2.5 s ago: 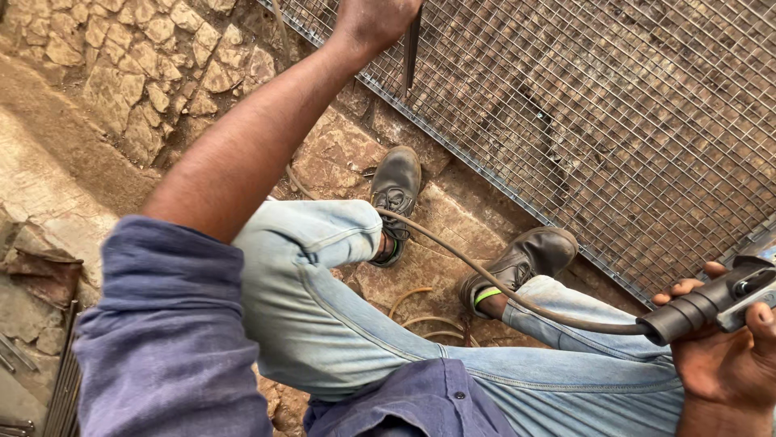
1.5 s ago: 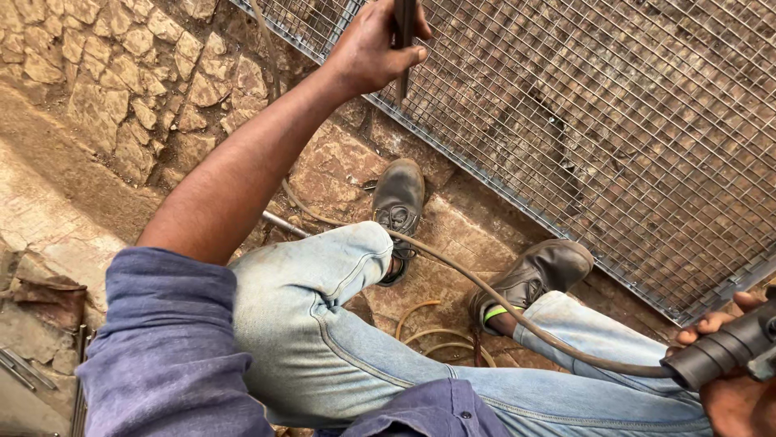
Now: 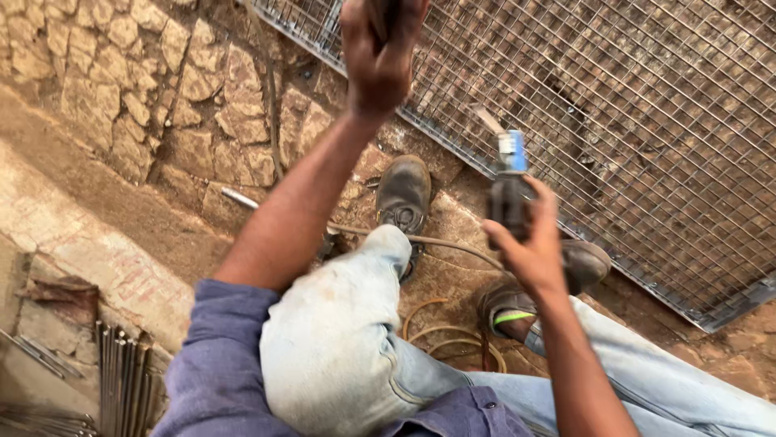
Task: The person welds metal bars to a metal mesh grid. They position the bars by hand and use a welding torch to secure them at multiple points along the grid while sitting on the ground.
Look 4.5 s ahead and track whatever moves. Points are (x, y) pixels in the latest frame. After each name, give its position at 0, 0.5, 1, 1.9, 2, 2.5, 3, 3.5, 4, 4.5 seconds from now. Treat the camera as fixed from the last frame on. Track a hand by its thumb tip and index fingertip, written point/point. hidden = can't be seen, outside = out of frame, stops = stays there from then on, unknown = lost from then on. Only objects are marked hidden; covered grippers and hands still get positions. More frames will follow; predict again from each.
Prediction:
dark steel angle bar: (381, 15) (344, 2) outside (345, 13) (341, 12) (356, 14) (343, 20) (355, 13) stops
black and blue welding electrode holder: (510, 194) (454, 172) (450, 172) (457, 170) (454, 168) (451, 166) (450, 165) (451, 158) stops
left hand: (416, 5)/(421, 14) (403, 24)/(409, 36) (412, 16)/(413, 23) (400, 20)/(404, 31) (402, 20)/(403, 31) (411, 19)/(410, 35) (400, 25)/(399, 31) (403, 20)/(409, 25) (405, 10)/(404, 27) (391, 12)/(401, 28)
right hand: (488, 227)/(529, 179) (440, 202)/(466, 154) (444, 208)/(458, 156) (443, 199)/(466, 156) (442, 196)/(465, 153) (439, 193)/(461, 150) (439, 189)/(459, 148) (440, 186)/(461, 146) stops

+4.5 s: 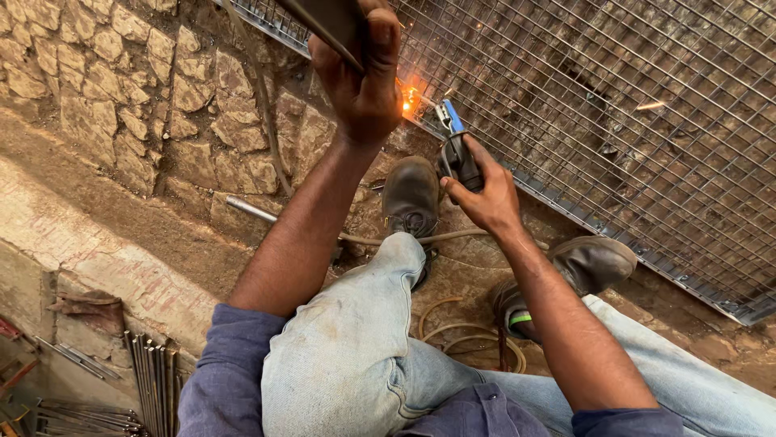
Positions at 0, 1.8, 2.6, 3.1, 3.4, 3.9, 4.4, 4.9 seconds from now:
dark steel angle bar: (333, 24) hidden (310, 12) (296, 12) outside (320, 5) (332, 8) (336, 10)
black and blue welding electrode holder: (458, 151) (481, 191) (450, 178) (450, 175) (441, 172) (433, 167) (432, 168) (439, 165)
right hand: (445, 184)/(468, 136) (466, 214)/(496, 172) (437, 204)/(461, 165) (436, 200)/(461, 160) (426, 196)/(454, 157) (415, 192)/(444, 153) (415, 195)/(442, 153) (421, 191)/(450, 150)

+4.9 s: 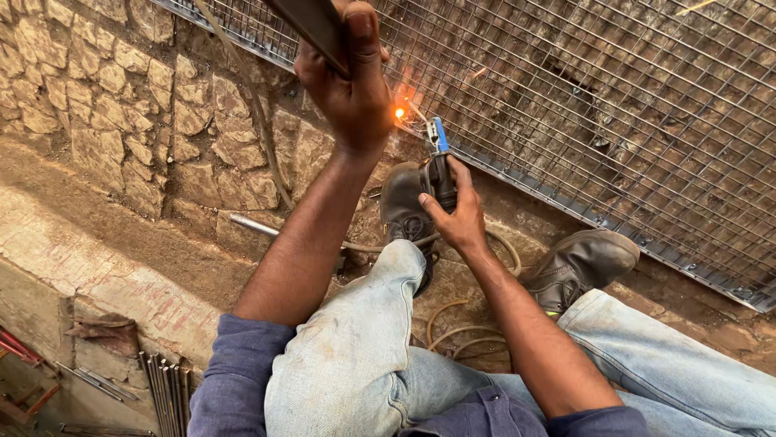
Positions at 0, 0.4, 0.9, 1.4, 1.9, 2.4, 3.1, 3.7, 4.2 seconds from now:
dark steel angle bar: (315, 27) (318, 27) (320, 19) (356, 46) (357, 43) outside (438, 56) (418, 50) (309, 57)
black and blue welding electrode holder: (439, 170) (436, 172) (508, 236) (499, 242) (500, 235) (499, 234) (501, 231) (496, 227) (486, 211)
left hand: (358, 26)/(378, 38) (361, 25)/(380, 33) outside/(366, 2) outside outside outside outside/(450, 29) (462, 37)/(464, 53) (457, 96)/(451, 108)
right hand: (423, 197)/(449, 155) (422, 199)/(447, 158) (494, 253)/(522, 223) (491, 256)/(511, 227) (495, 245)/(511, 221) (494, 243)/(510, 221) (502, 238)/(511, 216) (490, 236)/(508, 211) (466, 232)/(502, 196)

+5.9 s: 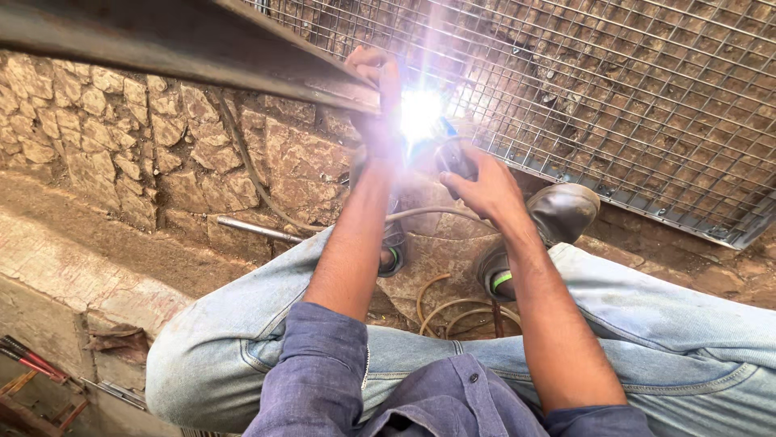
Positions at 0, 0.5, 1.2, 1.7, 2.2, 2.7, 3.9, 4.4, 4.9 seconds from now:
dark steel angle bar: (230, 51) (231, 49) (259, 45) (331, 2) (417, 48) (421, 57) (325, 44) (314, 35) (346, 39)
black and blue welding electrode holder: (453, 154) (458, 145) (494, 144) (565, 183) (587, 195) (569, 193) (494, 189) (484, 191) (481, 194)
left hand: (345, 64)/(347, 69) (387, 67)/(390, 84) (383, 65)/(386, 85) outside/(368, 18) (459, 99)/(449, 78) (467, 113)/(458, 95) (453, 88)/(452, 104) (457, 85)/(448, 96) (469, 81)/(460, 93)
right hand: (445, 179)/(455, 150) (450, 177)/(469, 139) (480, 159)/(513, 125) (549, 195)/(578, 158) (571, 215)/(606, 177) (554, 209)/(586, 178) (486, 199)/(508, 177) (473, 203)/(495, 180) (478, 197)/(489, 179)

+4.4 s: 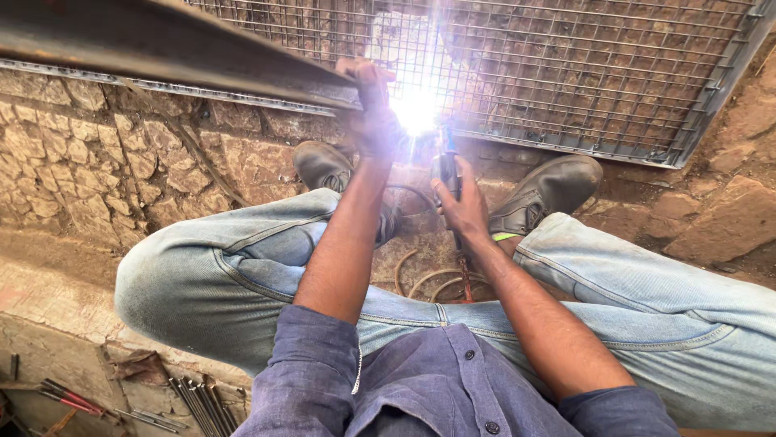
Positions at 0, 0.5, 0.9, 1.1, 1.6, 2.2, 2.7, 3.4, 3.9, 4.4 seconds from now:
dark steel angle bar: (218, 58) (245, 54) (239, 48) (240, 44) (242, 43) (246, 32) (271, 28) (321, 28) (309, 37) (236, 54)
left hand: (375, 71)/(371, 84) (378, 65)/(379, 78) (379, 68)/(384, 80) (381, 69)/(382, 76) (377, 65)/(380, 80) (375, 63)/(379, 73) (374, 46)/(371, 68) (376, 24)/(366, 51) (389, 57)/(384, 78) (389, 84)/(388, 85)

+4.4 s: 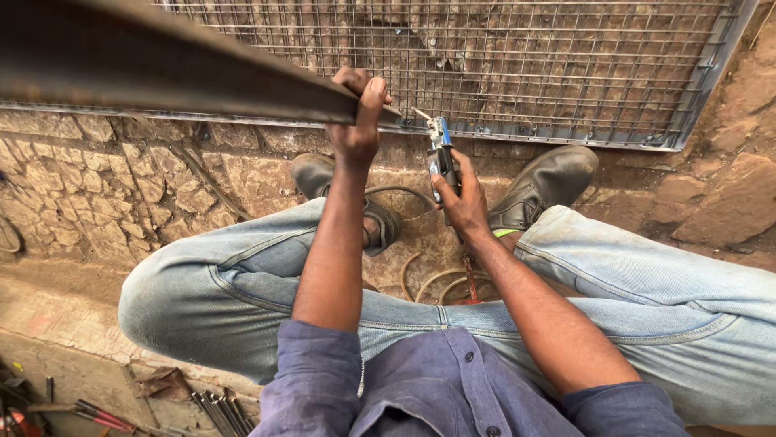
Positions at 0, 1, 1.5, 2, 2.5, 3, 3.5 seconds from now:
dark steel angle bar: (218, 75) (208, 224) (207, 220) (211, 216) (201, 231) (215, 234) (223, 226)
black and blue welding electrode holder: (441, 161) (431, 166) (434, 161) (433, 161) (445, 150) (457, 138) (456, 137)
left hand: (374, 87)/(372, 88) (382, 122)/(379, 132) (384, 120)/(382, 130) (386, 121)/(393, 94) (386, 115)/(386, 111) (369, 130)/(363, 138) (367, 131)/(362, 137)
right hand: (437, 176)/(454, 149) (425, 190)/(443, 152) (427, 183)/(443, 149) (427, 183)/(444, 148) (429, 179)/(445, 146) (452, 153)/(469, 128) (452, 153)/(469, 130)

